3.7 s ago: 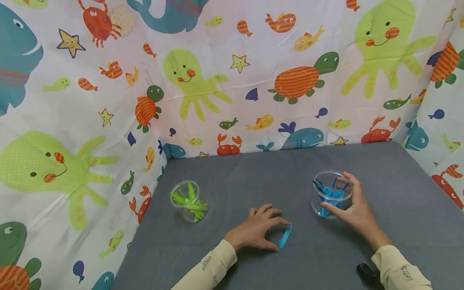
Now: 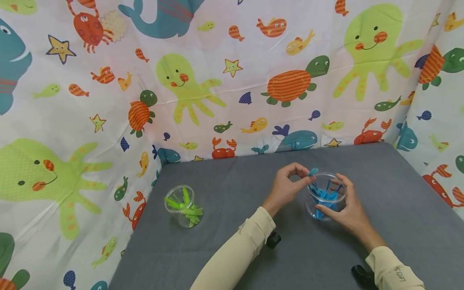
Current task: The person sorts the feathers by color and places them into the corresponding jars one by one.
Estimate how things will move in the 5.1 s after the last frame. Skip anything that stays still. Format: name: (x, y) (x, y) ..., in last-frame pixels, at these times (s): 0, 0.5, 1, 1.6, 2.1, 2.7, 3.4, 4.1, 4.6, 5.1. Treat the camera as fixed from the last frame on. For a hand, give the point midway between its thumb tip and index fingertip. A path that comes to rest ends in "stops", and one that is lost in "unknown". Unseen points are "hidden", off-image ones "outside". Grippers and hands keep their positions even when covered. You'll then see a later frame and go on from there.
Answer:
blue feather: (312, 173) (325, 172) hidden hidden hidden hidden hidden hidden hidden hidden
clear jar of blue feathers: (325, 197) (325, 197) (325, 197) (325, 197) (325, 197) (325, 197) (325, 197) (316, 195) (298, 199) (288, 202)
clear jar of green feathers: (183, 206) (183, 206) (183, 206) (183, 206) (183, 206) (183, 206) (181, 206) (192, 203) (219, 199) (236, 201)
left hand: (312, 177) (323, 175) (324, 180) (279, 175) (244, 192) (195, 207) (175, 203) (188, 199) (216, 194) (232, 196)
right hand: (328, 190) (328, 190) (328, 190) (327, 190) (326, 189) (326, 189) (328, 188) (317, 188) (299, 193) (290, 195)

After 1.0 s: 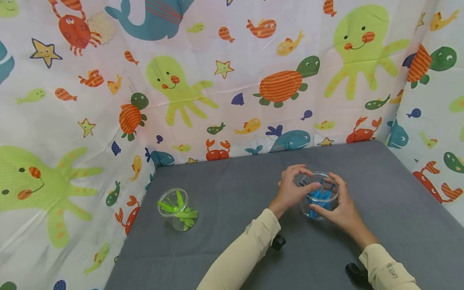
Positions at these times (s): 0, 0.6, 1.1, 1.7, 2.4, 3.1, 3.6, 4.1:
clear jar of blue feathers: (319, 196) (319, 196) (319, 196) (319, 196) (319, 196) (309, 195) (291, 199) (282, 202)
clear jar of green feathers: (177, 209) (177, 209) (177, 209) (177, 209) (174, 209) (186, 206) (213, 201) (230, 202)
left hand: (316, 180) (272, 176) (238, 194) (189, 211) (168, 206) (182, 202) (210, 196) (226, 198)
right hand: (321, 189) (320, 189) (319, 189) (319, 188) (320, 187) (310, 188) (293, 193) (284, 196)

